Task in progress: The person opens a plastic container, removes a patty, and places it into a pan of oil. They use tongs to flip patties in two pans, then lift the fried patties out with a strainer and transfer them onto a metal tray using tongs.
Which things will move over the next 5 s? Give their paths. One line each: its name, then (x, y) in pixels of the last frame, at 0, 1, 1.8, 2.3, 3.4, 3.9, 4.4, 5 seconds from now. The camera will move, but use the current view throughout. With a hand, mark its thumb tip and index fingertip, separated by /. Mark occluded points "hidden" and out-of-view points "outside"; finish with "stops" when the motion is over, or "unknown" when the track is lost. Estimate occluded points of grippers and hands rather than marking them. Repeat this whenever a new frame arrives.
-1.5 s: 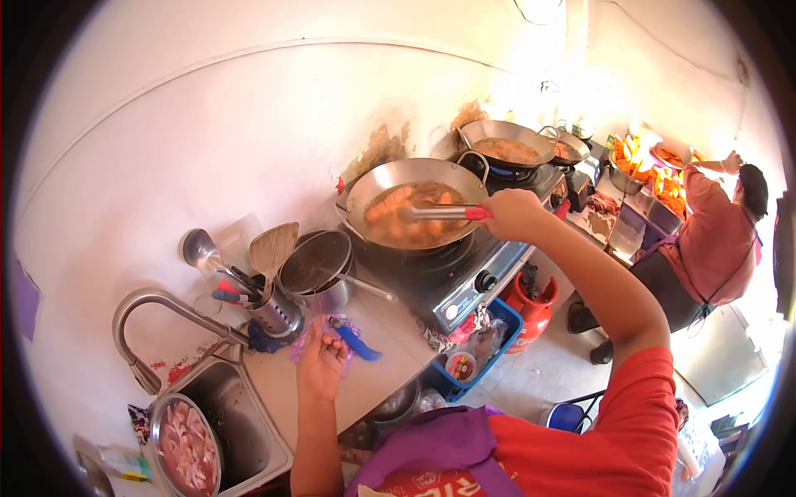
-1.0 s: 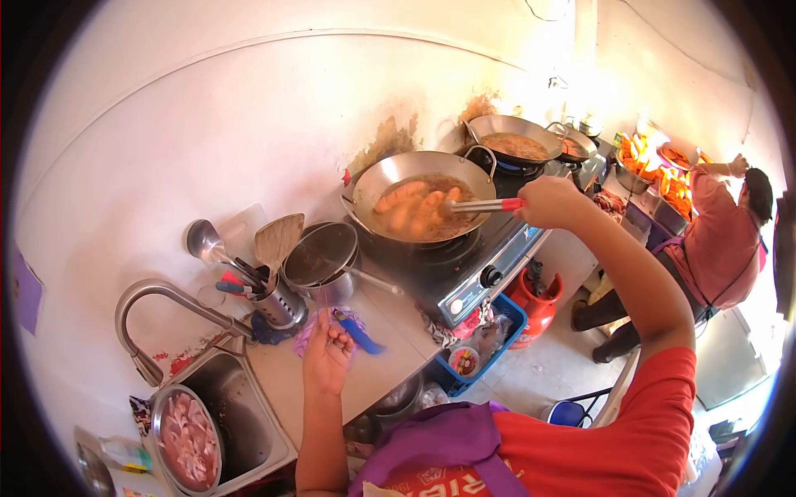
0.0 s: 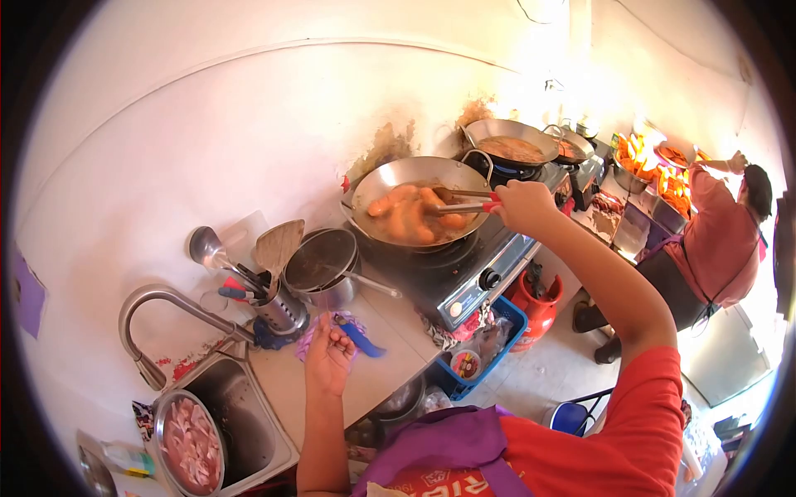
metal tongs with red handles: (470, 201) (482, 218) (478, 200) (464, 214) (463, 223) (433, 218) (452, 201) (456, 221)
right hand: (492, 211)/(504, 200) (518, 229)/(527, 215) (512, 214)/(518, 194) (490, 227)/(500, 209) (503, 236)/(512, 217) (468, 237)/(459, 213) (489, 205)/(496, 200) (487, 235)/(494, 213)

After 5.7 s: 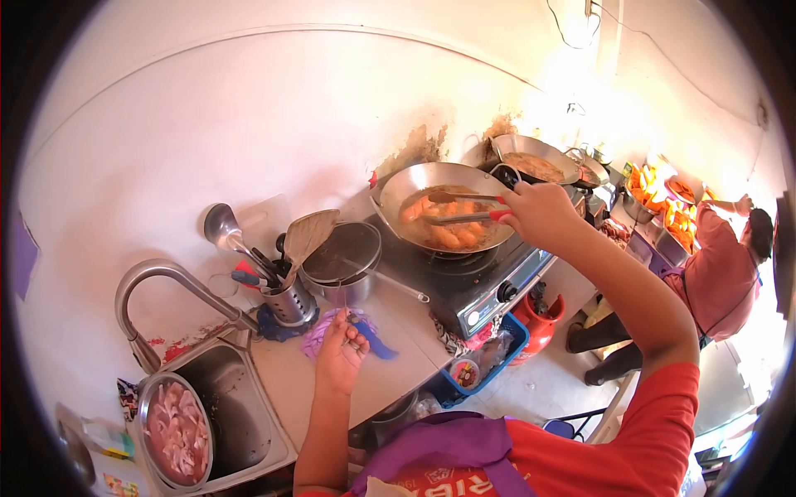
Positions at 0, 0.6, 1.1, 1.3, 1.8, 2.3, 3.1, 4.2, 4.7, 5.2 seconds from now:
metal tongs with red handles: (473, 207) (467, 179) (507, 192) (495, 194) (481, 195) (474, 206) (533, 208) (449, 238) (430, 273) (416, 297)
wire mesh strainer: (341, 255) (343, 255) (346, 253) (348, 252) (349, 252) (351, 251) (350, 250) (345, 254) (362, 256) hidden
long orange fried piece: (419, 206) (419, 206) (419, 206) (451, 195) (433, 202) (425, 208) (427, 209) hidden hidden hidden
left hand: (341, 324)/(345, 312) (341, 324)/(345, 312) (344, 322)/(349, 308) (349, 320)/(353, 307) (349, 319)/(353, 305) (350, 316)/(355, 303) (350, 316)/(355, 303) (328, 314)/(337, 296) (339, 321)/(351, 318) (476, 445)/(480, 443)
right hand: (504, 223)/(510, 205) (503, 190)/(508, 181) (538, 201)/(547, 208) (524, 203)/(533, 211) (504, 199)/(523, 209) (495, 211)/(515, 216) (561, 214)/(576, 216) (491, 252)/(500, 239) (387, 287)/(386, 281) (489, 465)/(487, 463)

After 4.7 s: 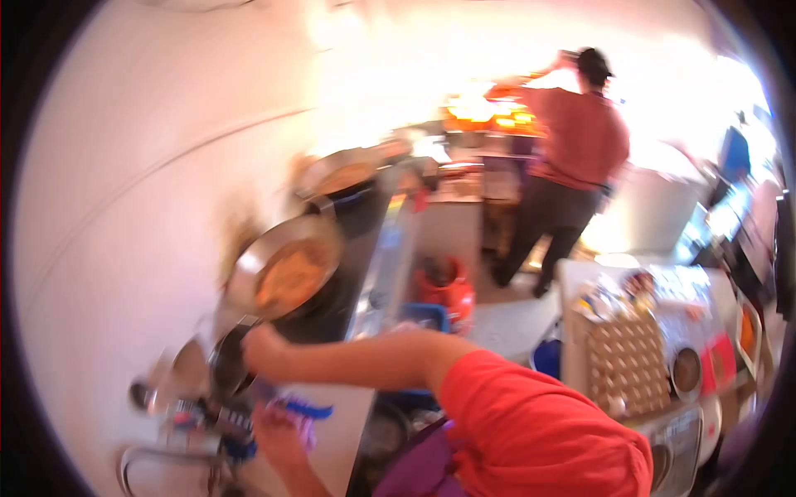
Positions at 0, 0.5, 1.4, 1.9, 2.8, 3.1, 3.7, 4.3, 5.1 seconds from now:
metal tongs with red handles: (276, 328) (266, 353) stops
left hand: (253, 415)/(258, 407) (441, 436)/(447, 430) (491, 454)/(490, 455) (512, 450)/(512, 447) (453, 436)/(447, 423) (480, 458)/(478, 452) (508, 480)/(508, 477) (510, 456)/(511, 453) (464, 453)/(466, 439)
right hand: (268, 367)/(266, 363) (482, 436)/(483, 435) (585, 467)/(594, 449) (588, 469)/(599, 449) (594, 468)/(603, 450) (588, 467)/(600, 448) (589, 468)/(600, 449) (588, 469)/(601, 448) (544, 442)/(550, 422)

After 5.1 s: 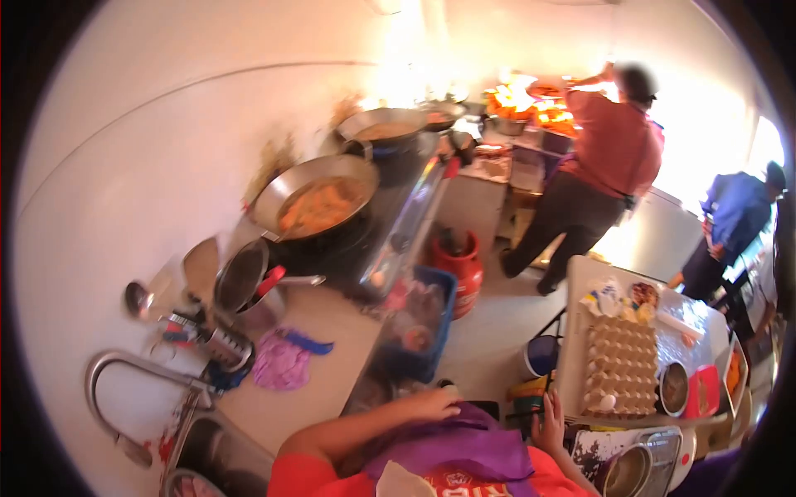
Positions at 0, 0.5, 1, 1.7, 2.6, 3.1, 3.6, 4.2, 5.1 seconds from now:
metal tongs with red handles: (264, 286) (262, 291) (264, 283) (351, 174) (403, 116) (405, 117) (406, 125) (403, 110) (414, 115)
wire mesh strainer: (243, 275) (243, 275) (236, 277) (227, 280) (260, 231) (278, 209) (284, 189) (320, 144) (377, 126)
left hand: (458, 413)/(461, 400) (281, 360)/(252, 346) (241, 330)/(249, 317) (240, 352)/(246, 336) (314, 301)/(310, 282) (338, 276)/(326, 266) (348, 256)/(335, 250) (369, 198)/(365, 193) (409, 160)/(409, 160)
right hand: (536, 418)/(546, 396) (292, 289)/(281, 278) (271, 282)/(284, 268) (376, 198)/(385, 171) (424, 114)/(424, 105) (433, 111)/(430, 104) (435, 111)/(421, 103) (433, 101)/(428, 97) (446, 100)/(442, 96)

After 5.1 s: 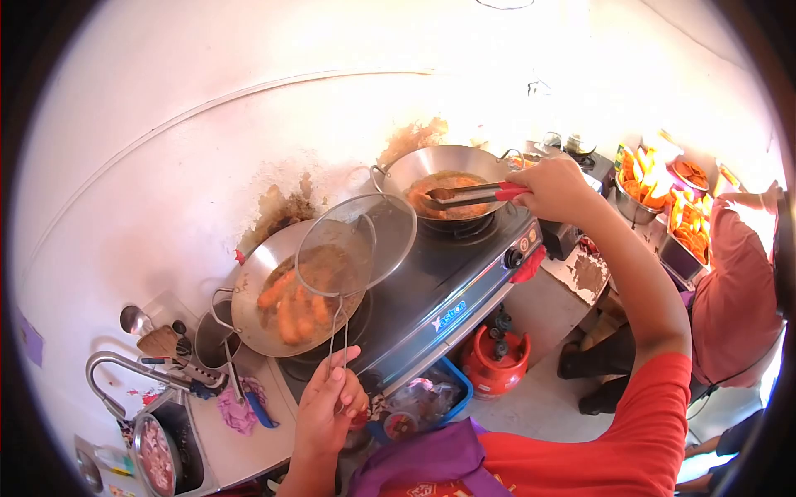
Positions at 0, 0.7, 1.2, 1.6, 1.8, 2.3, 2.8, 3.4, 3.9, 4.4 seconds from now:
metal tongs with red handles: (479, 194) (510, 176) (495, 190) (490, 189) (500, 179) (499, 146) (488, 154) (493, 185) (504, 174) (494, 148)
wire mesh strainer: (356, 245) (357, 241) (368, 242) (364, 242) (362, 241) (417, 201) (421, 191) (425, 186) (416, 191) (429, 190)
orange breaded patty: hidden hidden hidden hidden (456, 192) (449, 153) (430, 194) (434, 190) (424, 195) (437, 196)
orange breaded patty: hidden hidden hidden hidden hidden hidden hidden (478, 188) (464, 172) (452, 150)
right hand: (521, 200)/(518, 188) (545, 183)/(551, 169) (529, 193)/(518, 179) (528, 195)/(520, 182) (537, 184)/(533, 174) (539, 157)/(532, 142) (537, 168)/(529, 146) (522, 192)/(510, 175) (536, 181)/(539, 177) (534, 164)/(529, 150)

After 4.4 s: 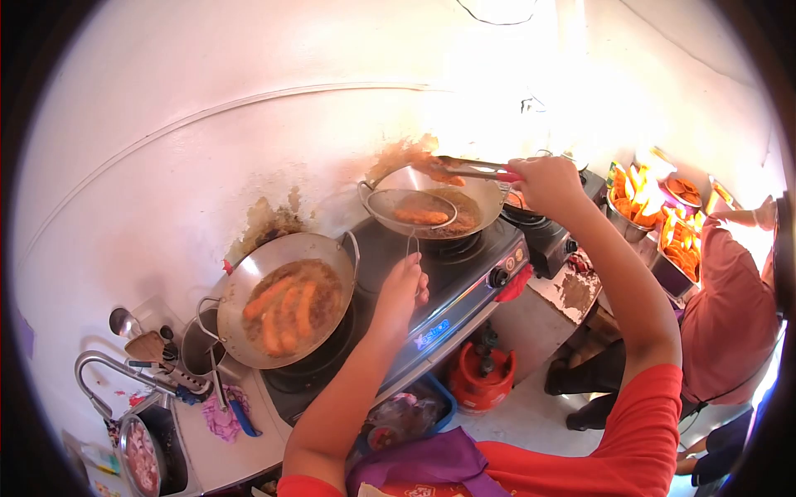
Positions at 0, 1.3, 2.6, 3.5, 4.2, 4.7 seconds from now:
metal tongs with red handles: (479, 169) (468, 212) (464, 183) (456, 173) (463, 164) (480, 206)
wire mesh strainer: (412, 210) (395, 201) (402, 219) (405, 200) (415, 202) (407, 192)
orange breaded patty: (420, 216) (404, 204) (412, 225) (417, 205) (439, 205) (427, 193)
orange breaded patty: (437, 170) (400, 193) (406, 213) (413, 195) (442, 196) (431, 183)
round orange breaded patty: hidden (453, 214) (425, 190) (406, 175) (409, 192) (396, 181)
left hand: (417, 266)/(422, 257) (396, 257)/(402, 249) (398, 276)/(406, 268) (413, 250)/(418, 242) (414, 255)/(422, 244) (396, 250)/(406, 242)
right hand: (519, 185)/(515, 171) (508, 226)/(498, 206) (493, 190)/(495, 186) (502, 192)/(492, 168) (508, 183)/(503, 158) (512, 223)/(511, 211)

